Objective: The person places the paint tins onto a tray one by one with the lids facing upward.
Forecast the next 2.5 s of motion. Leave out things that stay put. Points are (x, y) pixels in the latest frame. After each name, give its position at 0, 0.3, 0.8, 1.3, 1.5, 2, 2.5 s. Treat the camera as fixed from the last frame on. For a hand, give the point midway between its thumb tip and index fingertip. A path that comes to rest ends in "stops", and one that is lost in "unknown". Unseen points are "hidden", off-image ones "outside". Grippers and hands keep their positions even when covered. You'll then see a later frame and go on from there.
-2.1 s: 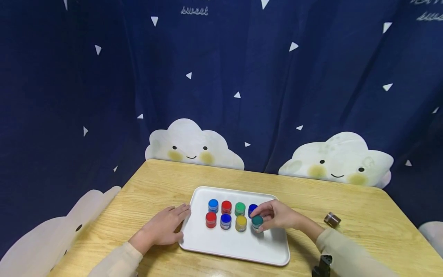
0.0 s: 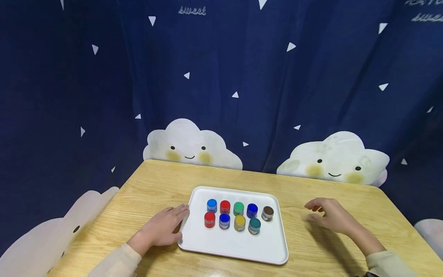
paint tin with dark brown lid: hidden hidden (331, 215) (325, 215) (319, 217) (301, 220) (286, 223)
right hand: (308, 212) (319, 211) (324, 215) (321, 217) (314, 217) (297, 219) (285, 222)

